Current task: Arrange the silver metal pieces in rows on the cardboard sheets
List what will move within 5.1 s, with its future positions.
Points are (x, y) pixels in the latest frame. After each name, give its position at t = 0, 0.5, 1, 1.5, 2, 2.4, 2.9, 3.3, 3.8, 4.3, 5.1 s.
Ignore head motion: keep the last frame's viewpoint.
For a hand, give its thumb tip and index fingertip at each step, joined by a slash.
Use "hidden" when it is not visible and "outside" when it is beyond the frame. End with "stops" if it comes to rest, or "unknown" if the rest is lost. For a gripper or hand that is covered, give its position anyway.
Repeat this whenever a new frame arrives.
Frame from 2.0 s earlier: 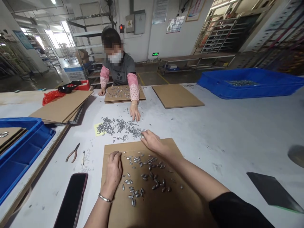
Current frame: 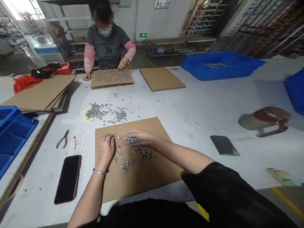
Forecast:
bunch of silver metal pieces: hidden (140, 142) (138, 146) (139, 144) (141, 143) (143, 141) (140, 144) (139, 143) (139, 142) (140, 143) (135, 149)
left hand: (113, 138)/(116, 137) (130, 155)/(132, 151) (129, 144)/(131, 139) (128, 138)/(133, 134) (135, 142)/(139, 135) (133, 147)/(134, 139) (127, 180)/(133, 172) (109, 163)/(112, 157) (116, 162)/(121, 156) (117, 153)/(120, 148) (117, 144)/(121, 138)

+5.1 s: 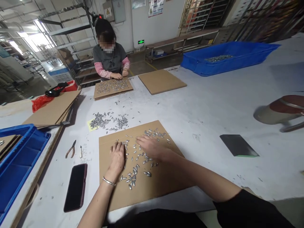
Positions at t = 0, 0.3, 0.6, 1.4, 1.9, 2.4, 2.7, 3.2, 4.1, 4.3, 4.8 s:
bunch of silver metal pieces: (138, 156) (134, 158) (137, 155) (142, 151) stops
left hand: (120, 151)/(124, 145) (114, 153)/(117, 147) (118, 167)/(121, 161) (132, 178)/(133, 177) (131, 176)/(133, 178) (128, 166)/(130, 168) (122, 171)/(124, 170) (124, 180)/(126, 178) (146, 181)/(150, 182) (147, 180)/(152, 181) (133, 166)/(135, 167)
right hand: (143, 145)/(135, 143) (132, 148)/(126, 147) (143, 152)/(141, 153) (156, 174)/(154, 175) (154, 177)/(155, 180) (138, 170)/(139, 173) (143, 174)/(143, 176) (138, 167)/(138, 167) (171, 168)/(170, 169) (161, 164)/(160, 167) (158, 163)/(160, 167)

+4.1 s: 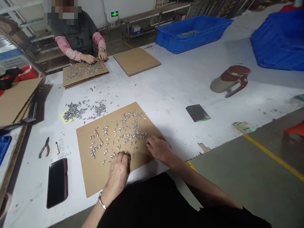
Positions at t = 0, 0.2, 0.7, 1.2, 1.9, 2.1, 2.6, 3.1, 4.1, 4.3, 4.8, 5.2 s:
left hand: (126, 160)/(130, 160) (128, 159)/(132, 159) (114, 151)/(115, 151) (114, 150)/(118, 151) (119, 154)/(121, 153) (119, 154)/(121, 153) (112, 150)/(113, 148) (86, 153)/(86, 152) stops
right hand: (148, 144)/(147, 145) (139, 143)/(139, 145) (137, 143)/(138, 146) (125, 143)/(126, 145) (149, 134)/(147, 135) (146, 135)/(145, 135) (150, 136)/(149, 138) (145, 136)/(145, 139) (142, 136)/(142, 138) (146, 139)/(147, 141) (142, 138)/(144, 141) (152, 142)/(153, 145)

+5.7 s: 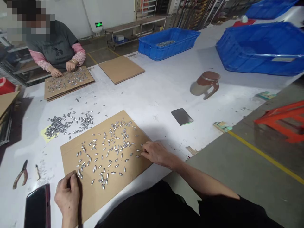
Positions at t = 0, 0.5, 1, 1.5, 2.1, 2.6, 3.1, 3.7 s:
right hand: (142, 150)/(145, 153) (133, 142)/(135, 144) (131, 142)/(132, 144) (142, 138)/(140, 140) (135, 129)/(136, 130) (134, 128)/(133, 129) (131, 129)/(130, 131) (126, 125)/(126, 128)

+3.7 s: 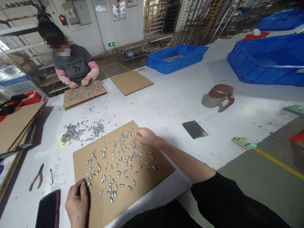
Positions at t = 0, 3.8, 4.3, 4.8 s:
right hand: (136, 136)/(136, 139) (142, 132)/(141, 134) (140, 137)/(139, 139) (140, 133)/(139, 134)

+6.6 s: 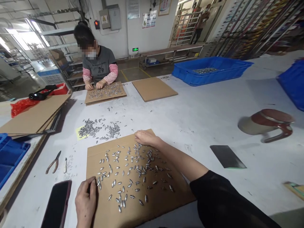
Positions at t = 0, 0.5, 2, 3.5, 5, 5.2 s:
right hand: (136, 139)/(137, 140) (137, 141)/(139, 144) (127, 142)/(128, 143) (140, 141)/(140, 143) (143, 136)/(143, 138) (141, 143)/(140, 144)

